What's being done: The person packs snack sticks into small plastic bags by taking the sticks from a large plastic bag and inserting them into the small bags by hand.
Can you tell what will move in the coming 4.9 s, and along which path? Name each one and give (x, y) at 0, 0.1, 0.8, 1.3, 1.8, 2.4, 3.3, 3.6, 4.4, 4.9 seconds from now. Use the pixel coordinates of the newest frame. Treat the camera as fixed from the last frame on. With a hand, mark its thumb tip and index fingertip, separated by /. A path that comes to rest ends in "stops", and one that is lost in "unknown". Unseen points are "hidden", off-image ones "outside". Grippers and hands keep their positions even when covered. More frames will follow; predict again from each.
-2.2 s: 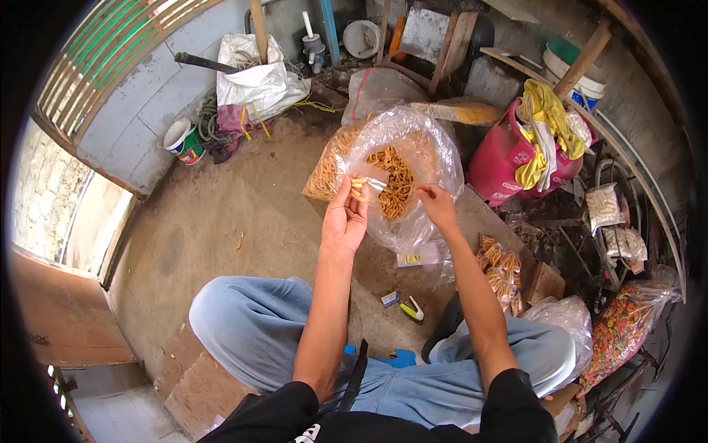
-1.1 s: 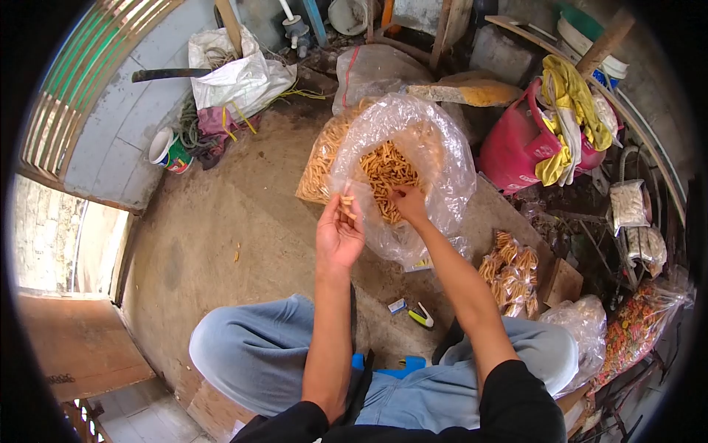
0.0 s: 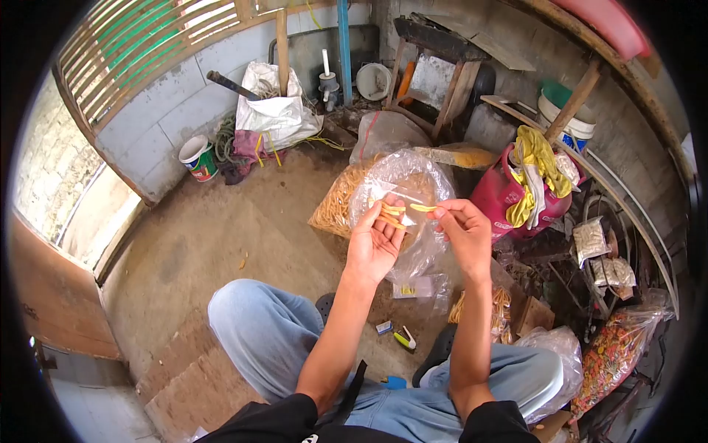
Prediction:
small clear plastic bag of snack sticks: (391, 209) (396, 211) (403, 213) (397, 207) (396, 208) (405, 215) (400, 212) (397, 212) (392, 216) (392, 221)
left hand: (376, 204)/(386, 197) (381, 207)/(392, 199) (393, 208)/(402, 200) (378, 203)/(387, 195) (382, 203)/(393, 195) (384, 206)/(405, 201) (378, 206)/(401, 198) (375, 206)/(401, 196) (366, 209)/(386, 198) (369, 211)/(385, 206)
right hand: (439, 211)/(439, 205) (429, 214)/(430, 207) (423, 213)/(421, 205) (424, 214)/(413, 205) (431, 213)/(417, 199) (423, 222)/(420, 210) (418, 223)/(416, 209) (418, 224)/(413, 211) (406, 227)/(406, 218) (417, 231)/(401, 212)

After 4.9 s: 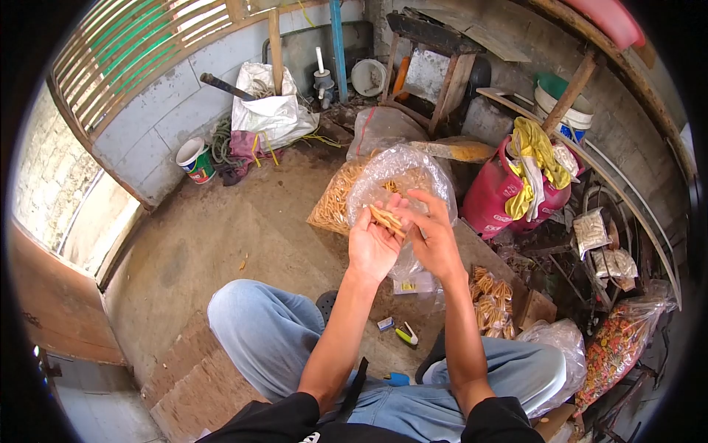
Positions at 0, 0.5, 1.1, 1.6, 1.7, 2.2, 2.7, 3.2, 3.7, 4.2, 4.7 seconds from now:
small clear plastic bag of snack sticks: (387, 217) (376, 221) (354, 225) (361, 226) (362, 226) (366, 223) (375, 215) (386, 212) (394, 218) (397, 216) (396, 212)
small bunch of snack sticks: hidden hidden hidden hidden hidden hidden (414, 203) (430, 220) (413, 214) hidden hidden
left hand: (365, 208)/(380, 202) (359, 210)/(370, 206) (344, 218)/(352, 207) (352, 219)/(358, 207) (353, 219)/(360, 208) (356, 217)/(364, 205) (357, 212)/(368, 206) (366, 209)/(380, 200) (373, 213)/(385, 206) (375, 214)/(392, 207) (379, 214)/(393, 207)
right hand: (413, 227)/(396, 208) (413, 229)/(394, 215) (405, 225)/(403, 221) (378, 221)/(378, 209) (376, 222)/(376, 209) (386, 218)/(387, 216) (421, 209)/(417, 208) (443, 227)/(437, 221) (426, 220)/(424, 215) (418, 224)/(419, 211) (418, 215)/(421, 208)

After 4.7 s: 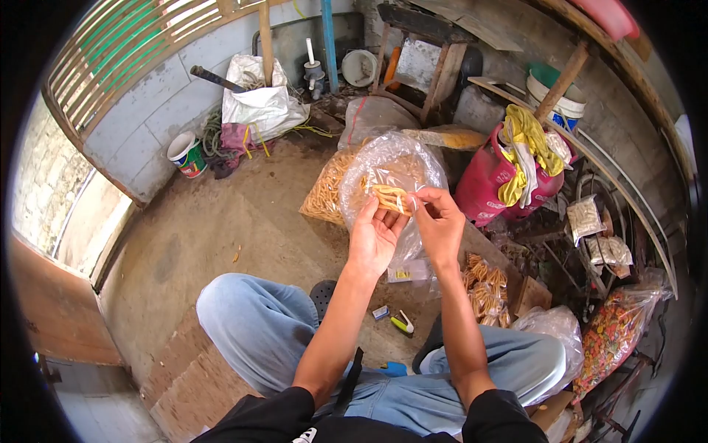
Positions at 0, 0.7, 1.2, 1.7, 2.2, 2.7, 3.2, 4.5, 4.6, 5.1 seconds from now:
small clear plastic bag of snack sticks: (389, 196) (391, 192) (379, 202) (350, 199) (359, 271) (378, 261) (386, 252) (372, 238) (370, 232) (373, 230)
left hand: (372, 199)/(386, 191) (374, 195)/(384, 188) (358, 186)/(371, 188) (331, 185)/(345, 186) (341, 263)/(356, 261) (366, 253)/(373, 249) (378, 242)/(380, 237) (360, 231)/(361, 228) (360, 226)/(361, 224) (361, 224)/(364, 220)
right hand: (412, 198)/(414, 191) (417, 207)/(410, 194) (404, 216)/(395, 203) (427, 188)/(413, 177) (420, 210)/(416, 204) (394, 221)/(393, 220) (369, 215)/(371, 200) (388, 201)/(391, 201) (391, 205)/(394, 205) (425, 234)/(431, 226)

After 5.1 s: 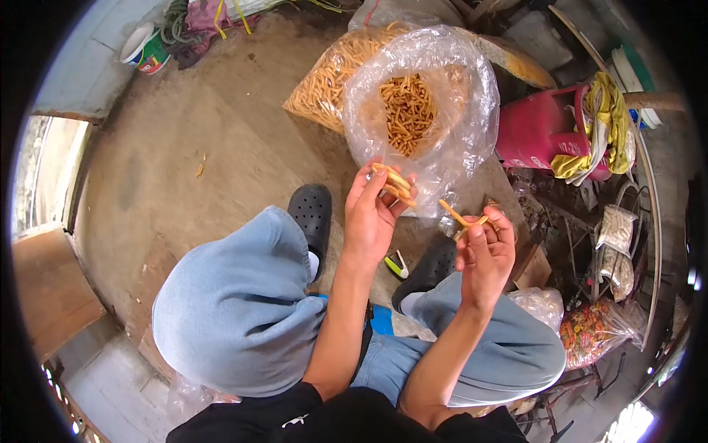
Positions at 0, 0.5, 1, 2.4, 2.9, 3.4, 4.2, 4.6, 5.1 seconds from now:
small clear plastic bag of snack sticks: (396, 185) (420, 215) (427, 230) (432, 239) (390, 217) (386, 210) (422, 226) (444, 249) (444, 253)
long curved snack stick: (460, 218) (461, 224) (487, 247) hidden hidden hidden hidden hidden hidden
yellow snack stick: hidden hidden hidden hidden hidden hidden (473, 250) (456, 244) hidden
left hand: (378, 172)/(382, 161) (405, 201)/(412, 185) (400, 213)/(413, 204) (410, 227)/(424, 215) (378, 203)/(388, 199) (369, 200)/(385, 188) (395, 225)/(416, 204) (431, 254)/(432, 219) (433, 256)/(436, 227)
right hand: (477, 223)/(487, 208) (482, 248)/(486, 233) (507, 275)/(509, 268) (510, 283)/(492, 257) (432, 157)/(429, 155) (410, 134)/(414, 129) (484, 274)/(491, 261) (464, 267)/(475, 254) (458, 272)/(468, 255)

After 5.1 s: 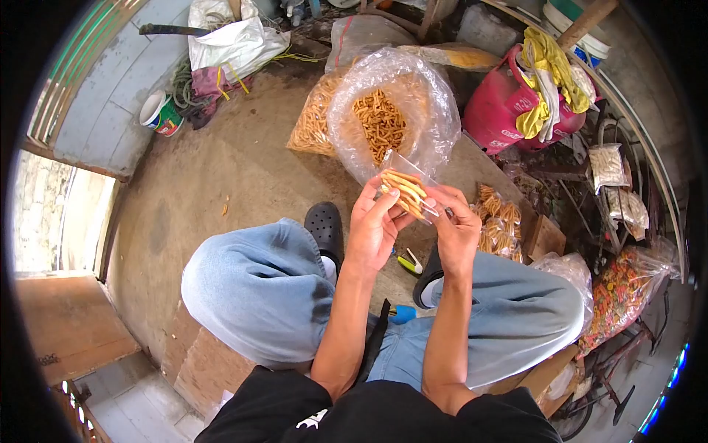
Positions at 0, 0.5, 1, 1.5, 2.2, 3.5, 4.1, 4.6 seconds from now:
small clear plastic bag of snack sticks: (406, 190) (404, 194) (382, 189) (379, 184) (370, 182) stops
left hand: (394, 191)/(393, 173) (395, 188)/(401, 181) (368, 184)/(371, 179) (366, 179)/(374, 174) (360, 177)/(365, 172) stops
right hand: (425, 205)/(428, 189) (420, 200)/(422, 190) (439, 171)/(430, 174) (390, 140)/(386, 134) (399, 142)/(394, 137) (394, 136)/(393, 136) (398, 141)/(397, 141) (398, 150)/(397, 151)

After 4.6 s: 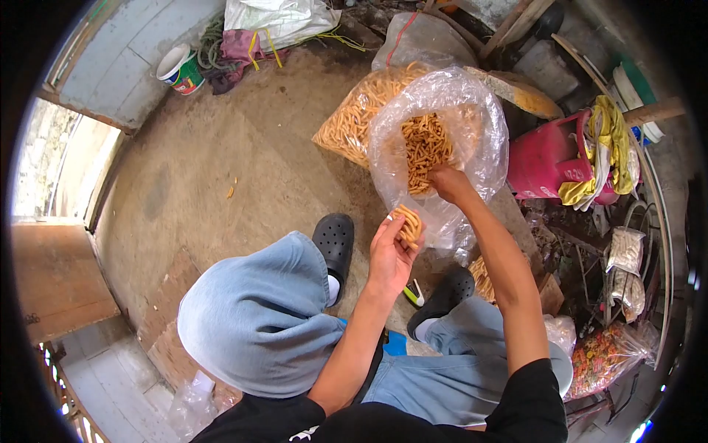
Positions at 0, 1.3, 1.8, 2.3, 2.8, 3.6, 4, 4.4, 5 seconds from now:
small clear plastic bag of snack sticks: (408, 225) (434, 250) (445, 258) (448, 255) (456, 263) (457, 267) (457, 262) stops
left hand: (399, 217)/(404, 212) (411, 243)/(429, 229) (422, 248)/(437, 234) (430, 250)/(441, 237) (441, 257)/(447, 240) (447, 262)/(449, 246) (443, 258)/(441, 236) (448, 265)/(447, 243) (450, 268)/(448, 240)
right hand: (435, 181)/(433, 180) (494, 289)/(495, 280) (484, 280)/(486, 272) (466, 275)/(472, 259) (478, 275)/(485, 265) (480, 277)/(484, 265) (494, 285)/(494, 263) (494, 291)/(489, 266) (473, 287)/(483, 274)

